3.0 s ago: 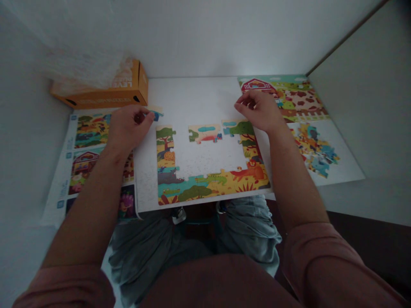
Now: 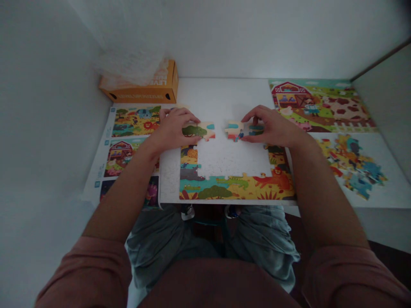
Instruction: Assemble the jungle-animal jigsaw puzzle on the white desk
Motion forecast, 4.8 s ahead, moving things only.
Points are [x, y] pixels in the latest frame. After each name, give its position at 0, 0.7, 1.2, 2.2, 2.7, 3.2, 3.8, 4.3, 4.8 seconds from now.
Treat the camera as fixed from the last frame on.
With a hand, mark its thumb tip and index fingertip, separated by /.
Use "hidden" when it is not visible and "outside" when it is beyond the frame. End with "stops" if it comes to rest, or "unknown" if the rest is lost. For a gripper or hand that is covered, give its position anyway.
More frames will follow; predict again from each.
puzzle piece with blue cloud and pink arc: [234, 131] [225, 128] [221, 130] stops
cream and blue puzzle edge piece: [170, 110] [170, 110] [170, 110] [179, 110] [179, 112] [183, 108] [236, 121] [239, 127] hidden
left hand: [201, 139]/[201, 126] [199, 136]/[200, 122] [203, 136]/[207, 123] [178, 119]/[174, 105] [181, 120]/[173, 108] [183, 115]/[178, 101] [213, 135]/[210, 119] [205, 138]/[204, 124] [206, 138]/[204, 123]
right hand: [251, 140]/[247, 124] [241, 139]/[237, 121] [237, 138]/[231, 124] [254, 121]/[251, 111] [255, 124]/[251, 115] unknown

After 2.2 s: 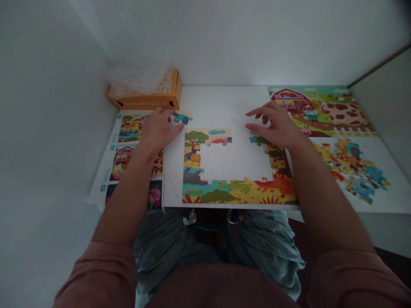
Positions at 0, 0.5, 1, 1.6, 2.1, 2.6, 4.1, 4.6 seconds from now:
cream and blue puzzle edge piece: [182, 117] [182, 118] [187, 116] [237, 128] [240, 133] hidden [241, 135] [240, 136]
left hand: [182, 125]/[178, 112] [185, 126]/[177, 115] [186, 121]/[181, 108] [215, 141]/[213, 126] [208, 144]/[206, 130] [208, 143]/[207, 129] [211, 142]/[212, 129] [212, 143]/[214, 129]

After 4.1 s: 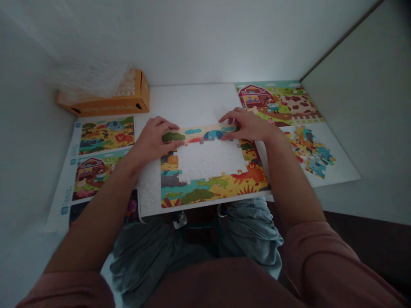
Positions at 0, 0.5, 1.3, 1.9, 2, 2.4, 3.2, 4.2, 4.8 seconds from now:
orange lion puzzle piece: [299, 158] [299, 158] [299, 158] [299, 158] [299, 158] [299, 158] [300, 162] [296, 192] [245, 183]
left hand: [182, 144]/[183, 130] [183, 144]/[184, 130] [184, 144]/[186, 131] [172, 133]/[174, 127] [171, 131]/[173, 125] [179, 137]/[177, 135] [218, 190]/[205, 163] [155, 208]/[144, 186] [160, 210]/[148, 184]
right hand: [230, 139]/[223, 123] [230, 128]/[226, 128] [228, 129]/[223, 127] [226, 132]/[221, 128] [228, 128]/[221, 125] [259, 126]/[242, 119] [331, 185]/[333, 167] [317, 214]/[304, 203] [267, 204]/[256, 186]

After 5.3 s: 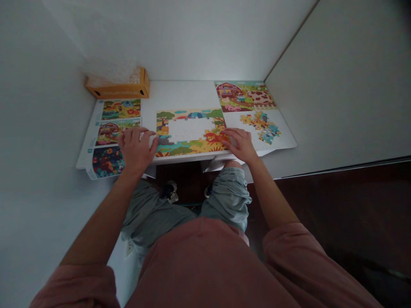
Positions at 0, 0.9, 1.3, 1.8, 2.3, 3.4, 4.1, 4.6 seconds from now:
left hand: [161, 141]/[159, 134] [214, 150]/[216, 138] [212, 150]/[214, 139] [212, 151]/[216, 139] [214, 154]/[215, 141] [166, 135]/[165, 130] stops
right hand: [228, 142]/[224, 131] [227, 144]/[223, 136] [227, 145]/[223, 136] [226, 145]/[224, 133] [243, 140]/[245, 129] [233, 124]/[235, 116] stops

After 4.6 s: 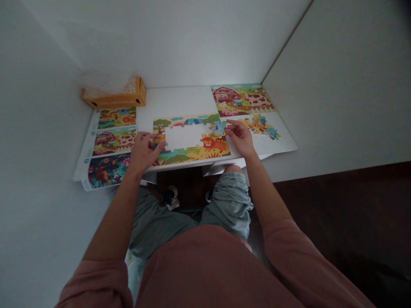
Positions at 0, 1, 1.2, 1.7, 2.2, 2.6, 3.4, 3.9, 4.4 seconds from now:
light blue elephant puzzle piece: [220, 128] [220, 129] [219, 128] [219, 129] [206, 127] stops
right hand: [230, 130]/[230, 122] [229, 132]/[231, 122] [230, 132]/[230, 122] [229, 132]/[230, 123] [215, 128]/[213, 121] [212, 131]/[211, 123] [212, 131]/[211, 122] [212, 130]/[211, 123] [213, 131]/[209, 128]

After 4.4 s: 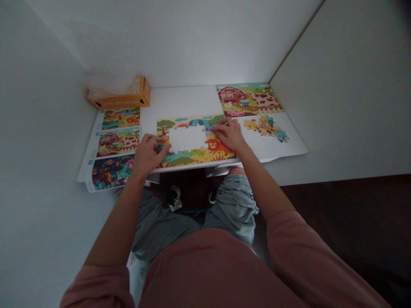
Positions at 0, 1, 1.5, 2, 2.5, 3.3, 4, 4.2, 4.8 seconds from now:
blue elephant puzzle piece: hidden [284, 134] [282, 133] [229, 125] [217, 127] [218, 126] [210, 130] [207, 131] [196, 130]
right hand: [219, 133]/[214, 130] [287, 142]/[294, 131] [285, 138]/[290, 131] [228, 131]/[233, 117] [225, 126]/[226, 122] [229, 123]/[228, 121] [218, 134]/[218, 125] [214, 139]/[215, 129] [204, 136]/[203, 126]

